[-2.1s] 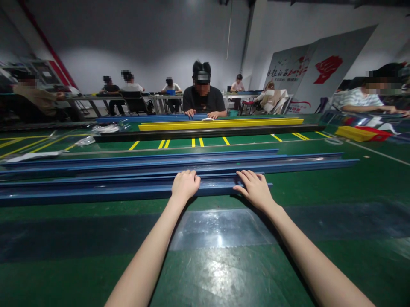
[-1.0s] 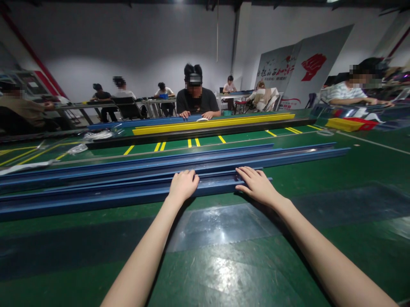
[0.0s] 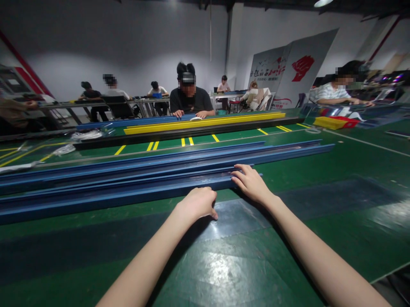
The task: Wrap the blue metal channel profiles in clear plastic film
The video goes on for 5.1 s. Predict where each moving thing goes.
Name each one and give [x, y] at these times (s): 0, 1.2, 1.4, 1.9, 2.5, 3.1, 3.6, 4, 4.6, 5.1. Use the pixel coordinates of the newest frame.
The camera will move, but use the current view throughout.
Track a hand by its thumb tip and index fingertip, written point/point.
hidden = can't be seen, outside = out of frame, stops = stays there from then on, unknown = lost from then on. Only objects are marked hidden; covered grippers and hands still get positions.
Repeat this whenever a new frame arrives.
clear plastic film strip: [211, 220] [215, 178] [214, 179] [214, 182] [217, 180] stops
left hand: [217, 219]/[214, 205] [212, 179]/[210, 175] [208, 177]/[207, 174] [207, 181]/[207, 173] [210, 182]/[207, 179] [207, 177]/[203, 174] [213, 180]/[211, 174] [214, 181]/[214, 174] [211, 179]/[210, 173] [211, 178]/[211, 174]
right hand: [233, 178]/[231, 175] [229, 182]/[222, 172] [225, 186]/[218, 175] [222, 186]/[218, 172] [230, 179]/[227, 169] [244, 170]/[245, 168] [231, 177]/[230, 169] [244, 169]/[244, 169] [234, 175]/[234, 168] [244, 169]/[245, 169]

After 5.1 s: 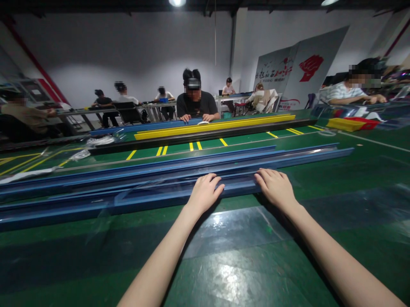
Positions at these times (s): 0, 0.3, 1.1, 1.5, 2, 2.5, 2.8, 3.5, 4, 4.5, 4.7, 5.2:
left hand: [223, 186]/[222, 180] [220, 184]/[218, 179] [224, 187]/[222, 180] [218, 185]/[219, 183] [219, 186]/[220, 183] [216, 184]/[216, 179] [221, 186]/[219, 180] [217, 183]/[213, 184] [222, 186]/[223, 183] [214, 182]/[212, 182] [214, 183]/[211, 183] [223, 188]/[222, 181]
right hand: [256, 176]/[256, 176] [259, 175]/[261, 176] [239, 189]/[236, 179] [253, 179]/[252, 175] [239, 191]/[236, 180] [255, 178]/[254, 175] [244, 185]/[243, 178] [250, 180]/[250, 176] [240, 189]/[238, 179] [251, 180]/[251, 177] [250, 180]/[251, 179] [248, 182]/[247, 175]

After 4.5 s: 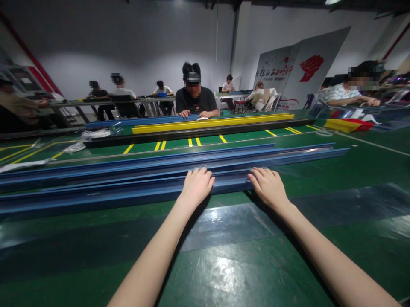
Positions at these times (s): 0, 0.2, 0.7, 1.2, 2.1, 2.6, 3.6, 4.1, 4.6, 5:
left hand: [213, 178]/[211, 178] [213, 178]/[210, 178] [222, 184]/[220, 176] [218, 180]/[218, 176] [214, 177]/[213, 175] [216, 178]/[214, 175] [221, 181]/[221, 177] [214, 176]/[211, 178] [223, 183]/[223, 178] [219, 179]/[217, 178]
right hand: [250, 176]/[250, 173] [249, 176]/[249, 175] [247, 178]/[246, 171] [256, 173]/[256, 173] [258, 172]/[261, 175] [248, 177]/[250, 174] [238, 185]/[236, 178] [253, 174]/[253, 177] [238, 186]/[234, 179] [253, 174]/[253, 177]

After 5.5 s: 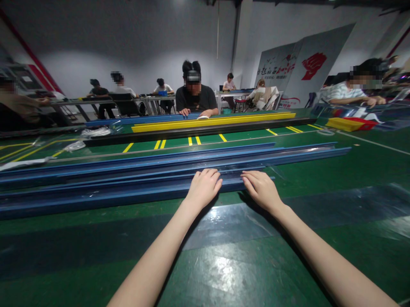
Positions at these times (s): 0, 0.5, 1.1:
right hand: [243, 180]/[240, 179] [252, 173]/[252, 177] [239, 184]/[236, 179]

